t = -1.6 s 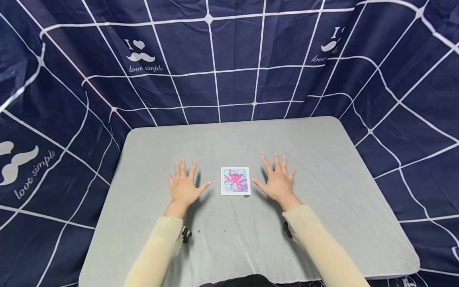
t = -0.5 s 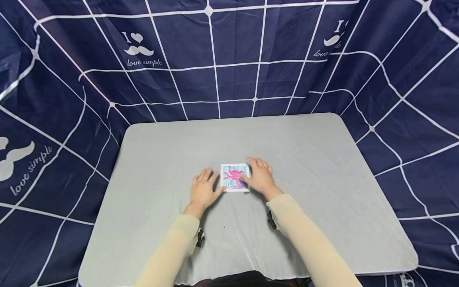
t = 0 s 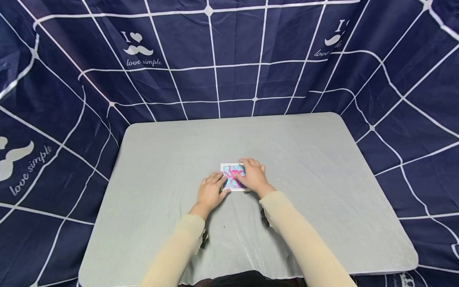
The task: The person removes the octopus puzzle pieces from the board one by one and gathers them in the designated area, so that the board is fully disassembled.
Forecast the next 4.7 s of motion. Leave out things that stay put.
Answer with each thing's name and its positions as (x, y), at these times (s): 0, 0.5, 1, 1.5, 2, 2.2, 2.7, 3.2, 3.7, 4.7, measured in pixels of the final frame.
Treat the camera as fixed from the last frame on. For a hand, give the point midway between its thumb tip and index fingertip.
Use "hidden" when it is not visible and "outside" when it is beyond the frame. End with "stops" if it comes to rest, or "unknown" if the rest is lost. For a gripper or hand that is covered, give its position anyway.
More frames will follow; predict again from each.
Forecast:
right hand: (243, 167) (238, 168) (235, 168) stops

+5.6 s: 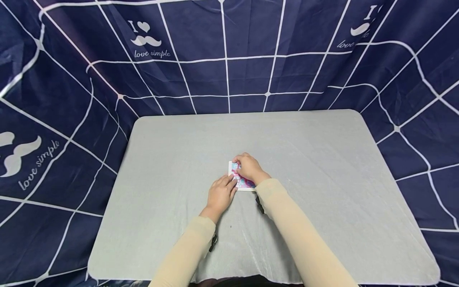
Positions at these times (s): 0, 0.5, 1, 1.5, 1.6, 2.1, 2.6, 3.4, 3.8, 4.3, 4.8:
blue and pink corner puzzle piece: (235, 167) (235, 166) (236, 166) (237, 164) (240, 163) (254, 161) (267, 165) stops
right hand: (241, 167) (241, 168) (242, 167) (246, 163) (248, 161) (263, 158) (276, 162) stops

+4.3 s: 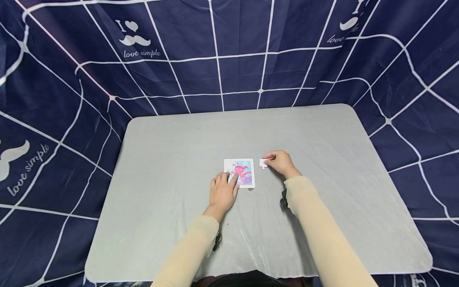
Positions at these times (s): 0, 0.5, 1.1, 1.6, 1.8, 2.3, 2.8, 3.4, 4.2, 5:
right hand: (272, 161) (272, 161) (265, 156) (248, 161) (243, 164) (241, 166) (241, 166) (242, 167) (242, 163) (244, 164)

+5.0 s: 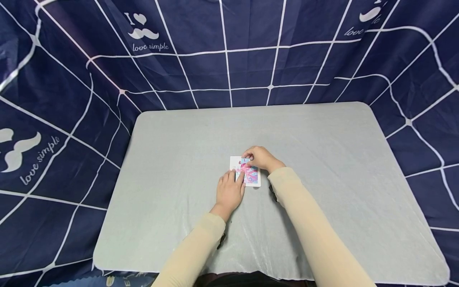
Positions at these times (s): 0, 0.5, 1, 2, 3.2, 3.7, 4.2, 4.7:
blue and pink edge puzzle piece: (245, 161) (245, 160) (251, 157) (277, 159) (281, 162) (286, 164) (286, 164) hidden
right hand: (252, 162) (253, 161) (260, 156) (287, 158) (292, 162) (296, 163) (297, 163) (284, 157)

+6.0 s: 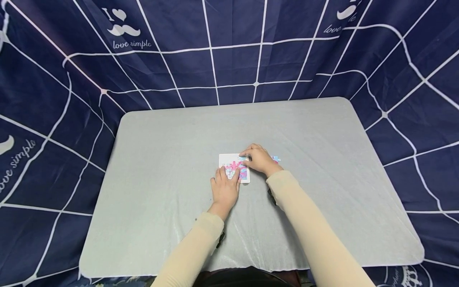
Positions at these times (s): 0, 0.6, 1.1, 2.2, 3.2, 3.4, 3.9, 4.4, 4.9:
light blue corner puzzle piece: (242, 159) (243, 160) (244, 158) (274, 153) (290, 159) stops
right hand: (248, 160) (249, 160) (250, 156) (282, 149) (298, 157) stops

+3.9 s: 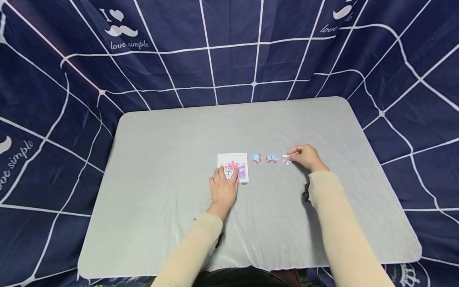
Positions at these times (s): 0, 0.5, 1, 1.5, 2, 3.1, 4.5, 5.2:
right hand: (297, 156) (297, 156) (296, 155) (291, 153) (268, 153) (233, 162) (230, 165) (231, 165)

